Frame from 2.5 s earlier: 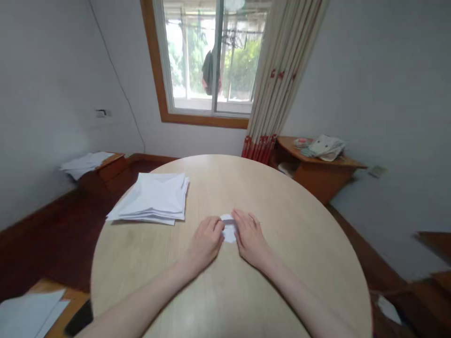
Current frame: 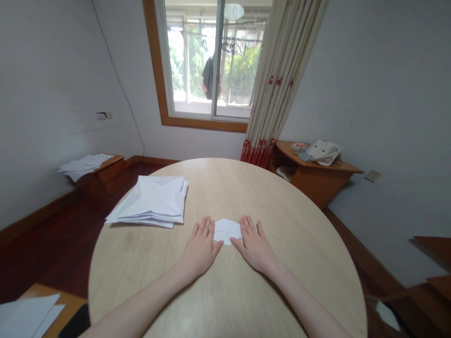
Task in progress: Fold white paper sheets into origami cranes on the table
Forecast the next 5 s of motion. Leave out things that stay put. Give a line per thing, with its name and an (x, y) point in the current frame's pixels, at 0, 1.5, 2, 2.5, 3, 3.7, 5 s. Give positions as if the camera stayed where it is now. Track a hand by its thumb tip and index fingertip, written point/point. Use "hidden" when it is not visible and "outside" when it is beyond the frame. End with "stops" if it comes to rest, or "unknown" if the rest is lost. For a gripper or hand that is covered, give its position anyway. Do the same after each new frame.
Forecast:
left hand: (221, 241)/(215, 222) (221, 236)/(223, 240) (224, 238)/(222, 240) (223, 239)/(221, 240) (223, 243)/(219, 240) (215, 245)/(219, 241) (223, 245)/(223, 233)
right hand: (230, 238)/(239, 219) (231, 236)/(230, 241) (232, 236)/(232, 240) (232, 237)/(231, 238) (235, 239)/(237, 239) (242, 242)/(243, 239) (234, 240)/(224, 241)

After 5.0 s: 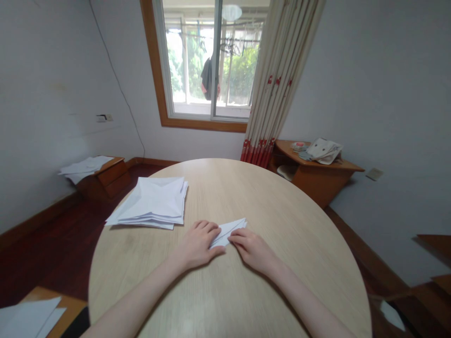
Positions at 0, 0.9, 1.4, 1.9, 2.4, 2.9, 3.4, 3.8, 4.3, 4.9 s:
left hand: (224, 246)/(224, 234) (212, 244)/(224, 242) (216, 245)/(224, 239) (222, 248)/(220, 245) (223, 239)/(221, 242) (223, 238)/(222, 242) (223, 238)/(220, 242) (224, 239)/(220, 243) (224, 241)/(219, 239) (217, 246)/(214, 234)
right hand: (235, 240)/(225, 242) (237, 238)/(227, 240) (239, 243)/(229, 246) (233, 246)/(230, 247) (234, 239)/(229, 244) (231, 237)/(231, 241) (230, 237)/(230, 242) (231, 237)/(230, 242) (233, 240)/(233, 240) (240, 244)/(243, 238)

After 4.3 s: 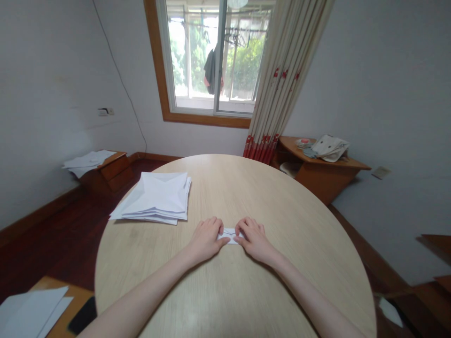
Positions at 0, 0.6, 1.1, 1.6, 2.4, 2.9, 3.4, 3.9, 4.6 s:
left hand: (227, 237)/(222, 235) (221, 242)/(217, 230) (224, 242)/(230, 236) (227, 242)/(230, 239) (226, 237)/(230, 240) (228, 235)/(228, 241) (227, 234)/(225, 235) (219, 234)/(218, 233) (207, 236)/(209, 233)
right hand: (237, 236)/(237, 236) (244, 240)/(246, 235) (250, 240)/(243, 234) (241, 239)/(231, 241) (237, 236)/(231, 241) (236, 234)/(233, 242) (234, 234)/(232, 237) (238, 236)/(237, 236) (248, 238)/(250, 236)

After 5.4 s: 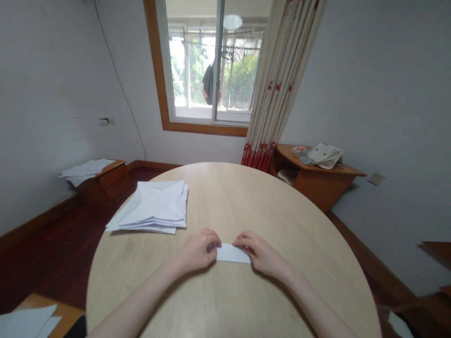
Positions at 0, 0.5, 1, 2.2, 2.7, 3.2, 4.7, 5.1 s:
left hand: (214, 250)/(220, 250) (223, 253)/(218, 247) (219, 246)/(223, 244) (228, 256)/(230, 254) (225, 253)/(225, 256) (223, 247)/(215, 248) (201, 247)/(194, 244) (200, 245)/(194, 243)
right hand: (245, 251)/(233, 252) (236, 252)/(234, 249) (241, 246)/(236, 248) (233, 252)/(232, 257) (234, 247)/(230, 255) (232, 247)/(231, 252) (224, 278)/(219, 247) (223, 280)/(219, 247)

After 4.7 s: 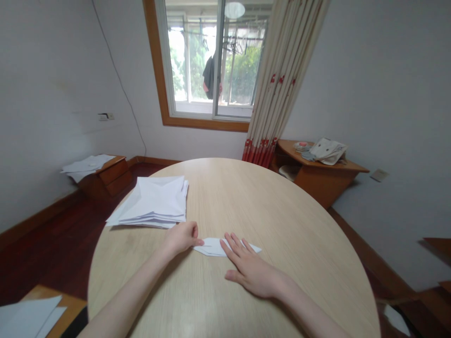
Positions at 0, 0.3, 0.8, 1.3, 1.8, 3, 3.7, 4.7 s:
folded white paper crane: (223, 247) (223, 247) (227, 239) (231, 238) (232, 249) stops
left hand: (201, 242)/(194, 239) (200, 240)/(194, 238) (220, 244)/(223, 249) (227, 251)/(232, 250) (223, 246)/(227, 238) (225, 240)/(226, 240) (222, 239)/(224, 219) (225, 243)/(231, 237)
right hand: (224, 273)/(219, 242) (223, 275)/(219, 242) (228, 258)/(225, 233) (238, 243)/(231, 232) (247, 251)/(226, 240) (234, 237)/(230, 240) (235, 237)/(229, 221) (231, 240)/(222, 231)

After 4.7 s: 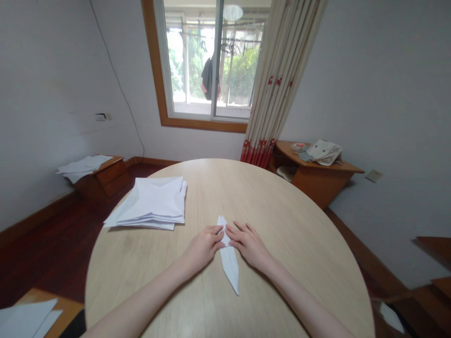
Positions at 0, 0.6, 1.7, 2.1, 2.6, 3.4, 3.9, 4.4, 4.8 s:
folded white paper crane: (227, 248) (227, 246) (228, 249) (226, 247) (228, 246) (227, 252) (227, 253) (225, 240) (226, 235)
left hand: (223, 243)/(229, 237) (223, 243)/(227, 233) (224, 233)/(225, 241) (224, 238)/(223, 239) (226, 235)/(227, 239) (220, 238)/(221, 240) (215, 251)/(225, 248) (225, 254)/(225, 249) (224, 243)/(221, 245)
right hand: (229, 240)/(220, 231) (232, 235)/(226, 228) (229, 239)/(226, 245) (233, 238)/(225, 242) (234, 231)/(232, 230) (231, 240)/(228, 229) (236, 247)/(227, 249) (231, 250)/(229, 251) (231, 241)/(233, 246)

